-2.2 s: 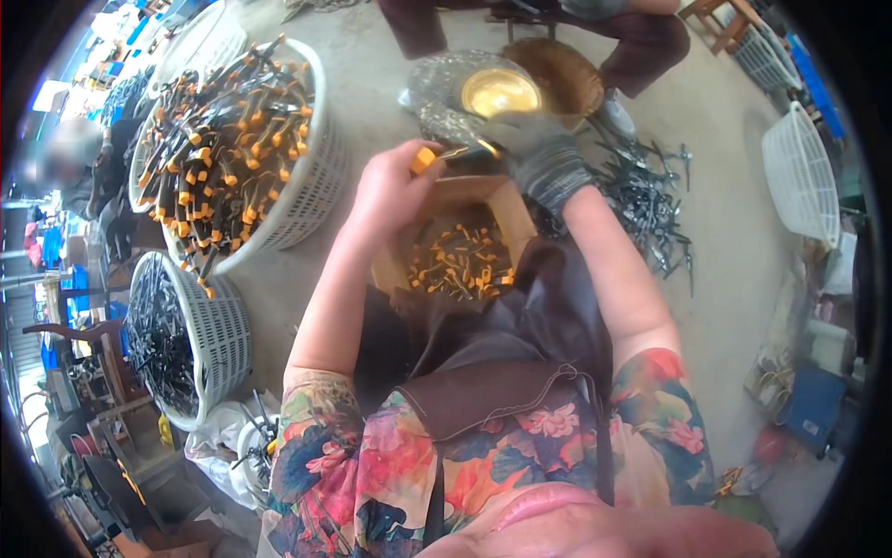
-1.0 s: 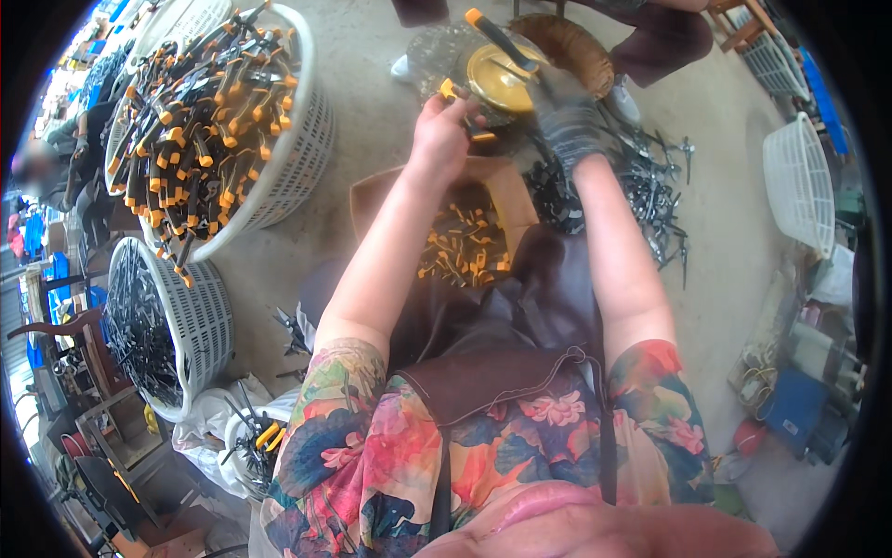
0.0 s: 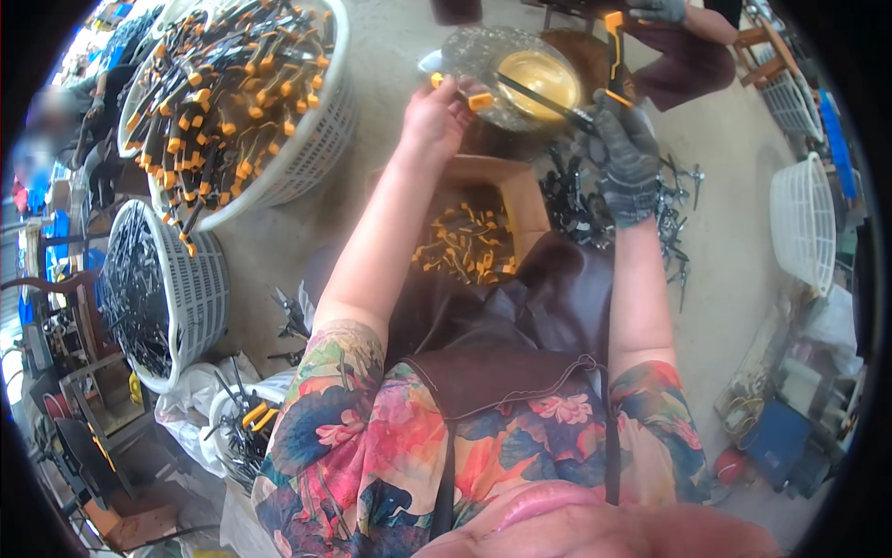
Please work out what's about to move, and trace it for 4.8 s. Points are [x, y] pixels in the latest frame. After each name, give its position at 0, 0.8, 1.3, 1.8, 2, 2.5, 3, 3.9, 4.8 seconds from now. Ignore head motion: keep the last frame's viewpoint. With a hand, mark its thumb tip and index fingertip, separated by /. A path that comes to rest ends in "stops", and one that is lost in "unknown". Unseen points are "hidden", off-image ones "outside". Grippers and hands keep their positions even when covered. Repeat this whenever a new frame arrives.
black metal pliers: [588, 120] [556, 134] [539, 128] [541, 153] [515, 159] hidden hidden hidden hidden
black and orange handle grip: [616, 57] [544, 76] [530, 71] [512, 85] [460, 94] hidden hidden hidden hidden
black and orange handle grip: [460, 92] [452, 98] [482, 121] [484, 169] [471, 186] hidden hidden hidden hidden
left hand: [450, 78]/[454, 77] [455, 77]/[438, 78] [463, 94]/[447, 102] [464, 120]/[475, 140] [477, 202]/[470, 180] [173, 95]/[162, 96] [411, 216]/[409, 197] [432, 209]/[431, 202] [439, 236]/[434, 241]
right hand: [602, 113]/[595, 101] [559, 138]/[559, 118] [533, 122]/[531, 121] [537, 134]/[528, 125] [534, 121]/[513, 116] [559, 120]/[544, 106] [629, 147]/[607, 123] [622, 177]/[606, 146] [738, 286]/[735, 276]

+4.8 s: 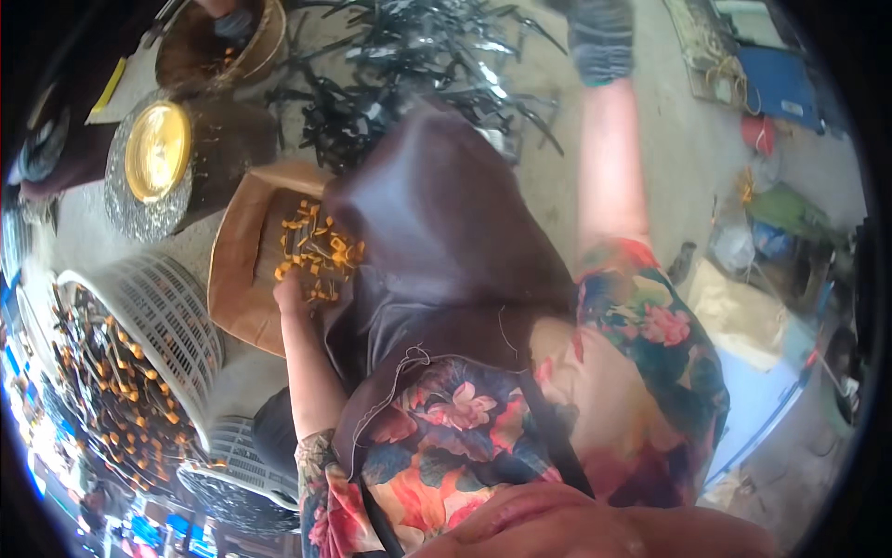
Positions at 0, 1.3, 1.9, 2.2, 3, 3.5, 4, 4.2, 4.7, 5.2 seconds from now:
black metal pliers: hidden hidden outside [117, 153] [166, 63] [176, 50] [160, 82] [138, 102] [147, 119] [157, 109]
black and orange handle grip: hidden [284, 248] [194, 272] [167, 278] [161, 216] [153, 225] [144, 239] [150, 231] [161, 213] [158, 217]
black and orange handle grip: hidden hidden hidden [186, 300] [173, 235] [165, 245] [159, 249] [164, 246] [175, 234] [172, 236]
left hand: [301, 260]/[305, 263] [282, 249]/[281, 244] [204, 271]/[204, 244] [149, 276]/[151, 256] [153, 212]/[150, 197] [143, 225]/[138, 211] [136, 233]/[130, 222] [139, 235]/[140, 224] [150, 222]/[151, 208] [149, 221]/[149, 208]
right hand: outside [581, 80]/[599, 86] outside [115, 109]/[101, 141] [171, 67]/[163, 57] [169, 51]/[166, 40] [152, 91]/[151, 79] [133, 92]/[128, 80] [135, 129]/[132, 114] [141, 106]/[144, 101]

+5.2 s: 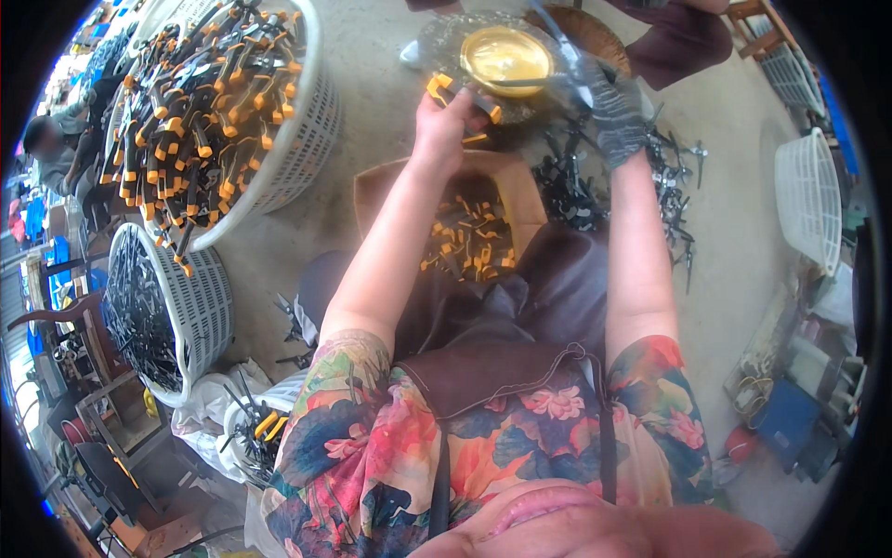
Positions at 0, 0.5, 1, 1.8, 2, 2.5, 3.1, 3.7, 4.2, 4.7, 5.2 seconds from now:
black metal pliers: [576, 77] [595, 81] [580, 100] [552, 91] [544, 90] [600, 68] [579, 99] [573, 88] [582, 92] [572, 110] [553, 112]
black and orange handle grip: [470, 98] [445, 89] [442, 84] [481, 94] [449, 88] [491, 60] [538, 34] [530, 31] [580, 32] [553, 34] [518, 47]
black and orange handle grip: [457, 117] [430, 107] [431, 105] [475, 122] [434, 117] [446, 104] [458, 110] [468, 107] [465, 107] [430, 92] [431, 94]
left hand: [466, 90]/[470, 84] [434, 76]/[440, 75] [429, 73]/[441, 71] [468, 84]/[460, 79] [433, 79]/[420, 75] [425, 70]/[459, 76] [451, 91]/[462, 85] [465, 89]/[464, 81] [455, 91]/[455, 83] [413, 76]/[427, 77] [418, 77]/[425, 78]
right hand: [581, 64]/[573, 59] [618, 71]/[596, 66] [598, 92]/[586, 68] [552, 91]/[542, 77] [576, 99]/[578, 54] [588, 82]/[587, 47] [572, 90]/[561, 75] [558, 83]/[556, 68] [589, 74]/[578, 71] [579, 100]/[576, 80] [552, 108]/[549, 88]

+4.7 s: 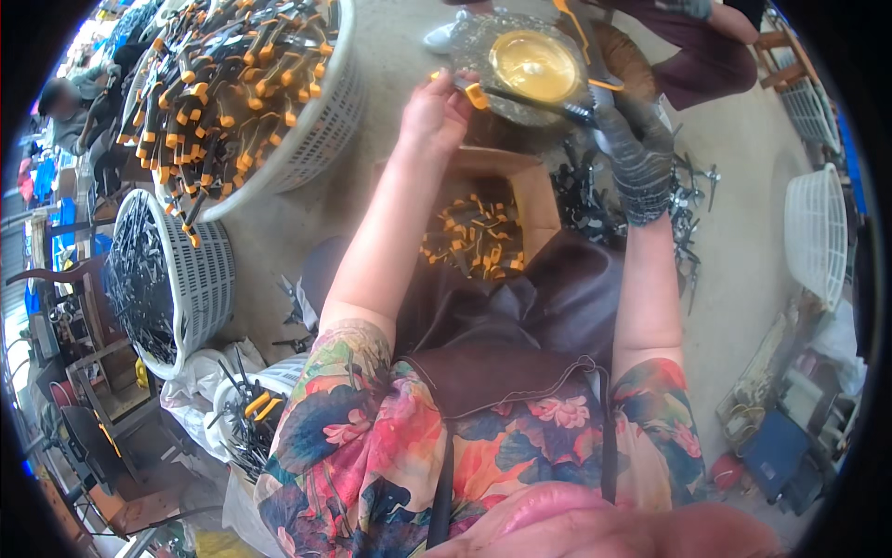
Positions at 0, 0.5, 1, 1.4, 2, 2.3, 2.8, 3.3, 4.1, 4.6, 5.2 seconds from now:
black metal pliers: [596, 117] [578, 117] [563, 106] [553, 124] hidden hidden hidden hidden hidden hidden hidden
black and orange handle grip: [585, 42] [550, 50] [551, 30] [443, 55] hidden hidden hidden hidden hidden hidden hidden
black and orange handle grip: [457, 86] [459, 88] [488, 107] [459, 131] hidden hidden hidden hidden hidden hidden hidden
pair of black and orange handle grips: hidden hidden hidden hidden hidden hidden hidden hidden [519, 145] [586, 175] [535, 177]
left hand: [442, 69]/[456, 71] [447, 71]/[455, 72] [418, 80]/[452, 83] [422, 148]/[416, 128] [319, 55]/[302, 63] [464, 200]/[456, 195] [464, 206]/[476, 186] [467, 211]/[461, 199] [495, 138]/[507, 131] [601, 183]/[599, 163] [549, 182]/[547, 153]
right hand: [604, 107]/[603, 89] [578, 112]/[576, 93] [563, 110]/[566, 85] [588, 85]/[565, 71] [620, 86]/[602, 67] [705, 138]/[683, 103] [690, 153]/[669, 116] [668, 138]/[653, 100] [522, 182]/[513, 151] [683, 311]/[687, 310] [626, 296]/[623, 302]

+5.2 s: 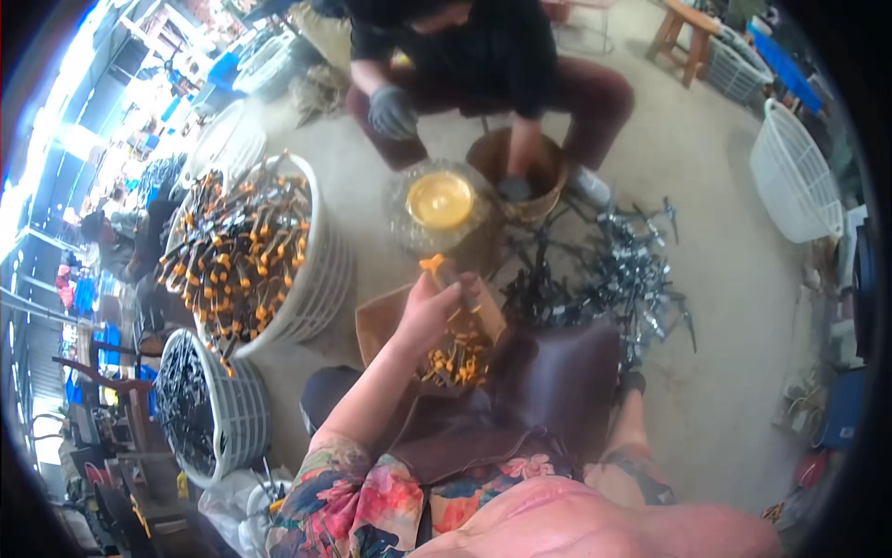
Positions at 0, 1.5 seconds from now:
pair of black and orange handle grips: [449, 283] [361, 232]
left hand: [458, 283]/[455, 262] [353, 225]/[359, 215]
right hand: [622, 362]/[625, 368] [412, 252]/[403, 245]

